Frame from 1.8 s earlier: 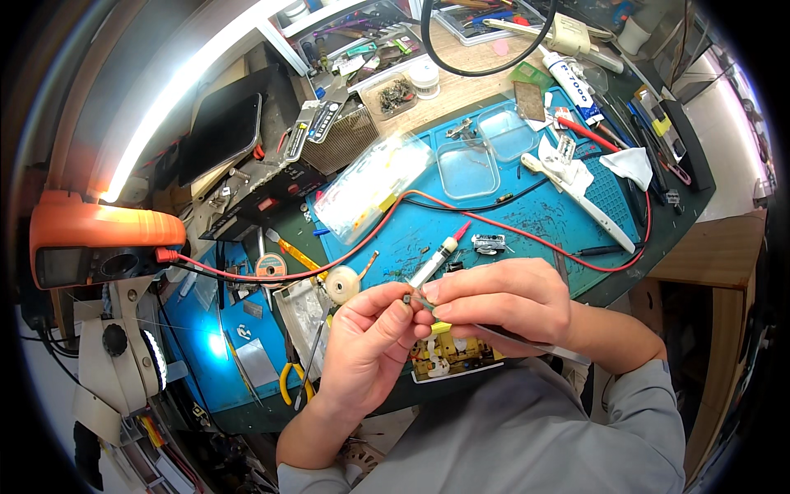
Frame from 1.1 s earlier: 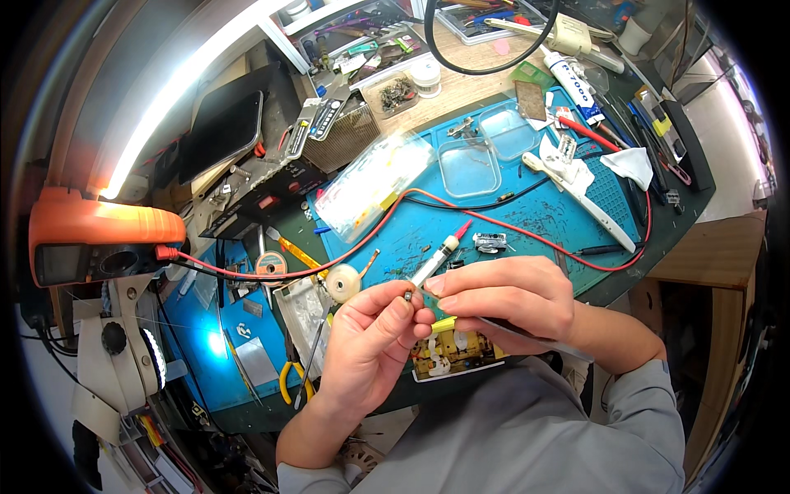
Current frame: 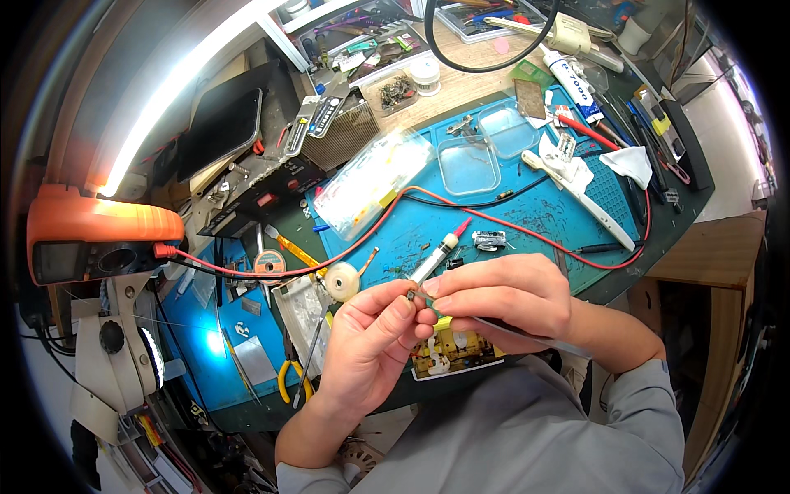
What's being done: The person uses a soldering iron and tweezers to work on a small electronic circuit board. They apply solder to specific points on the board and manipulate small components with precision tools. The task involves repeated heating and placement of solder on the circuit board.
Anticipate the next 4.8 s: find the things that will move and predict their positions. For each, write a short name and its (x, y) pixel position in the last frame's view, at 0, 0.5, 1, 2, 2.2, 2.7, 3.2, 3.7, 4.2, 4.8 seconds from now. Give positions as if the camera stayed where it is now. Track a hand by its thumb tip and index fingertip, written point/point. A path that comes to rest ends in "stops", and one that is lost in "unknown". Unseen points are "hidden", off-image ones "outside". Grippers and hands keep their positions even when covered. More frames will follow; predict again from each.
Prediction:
metal tweezers: (502, 326) (502, 325) (501, 325) (505, 324) (513, 320) (514, 310) (514, 316) stops

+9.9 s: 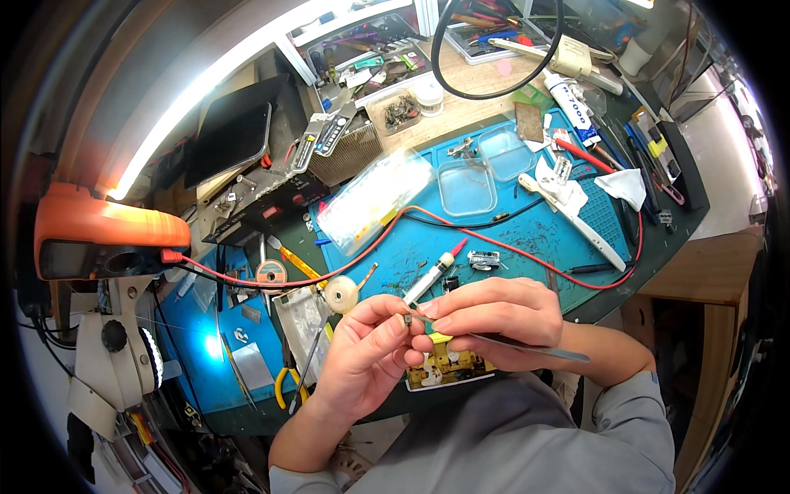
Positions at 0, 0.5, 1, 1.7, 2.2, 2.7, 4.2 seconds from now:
metal tweezers: (499, 341) (497, 339) (495, 340) (495, 338) (499, 387) (513, 357) (496, 397)
tiny dark electronic component: (407, 320) (405, 318) (405, 317) (424, 331) (395, 369) (374, 396) (432, 360)
yellow circuit board in open casing: (449, 362) (449, 362) (449, 362) (449, 362) (449, 362) (453, 341) (572, 230)
left hand: (385, 317)/(400, 309) (385, 315)/(397, 306) (383, 314)/(397, 306) (404, 332)/(421, 323) (435, 363)/(443, 343) (368, 401)/(363, 395) (422, 368)/(422, 365)
right hand: (449, 342)/(441, 323) (448, 341)/(439, 321) (446, 341)/(437, 321) (455, 336)/(436, 316) (462, 362)/(455, 357) (496, 362)/(495, 324) (472, 398)/(470, 374)

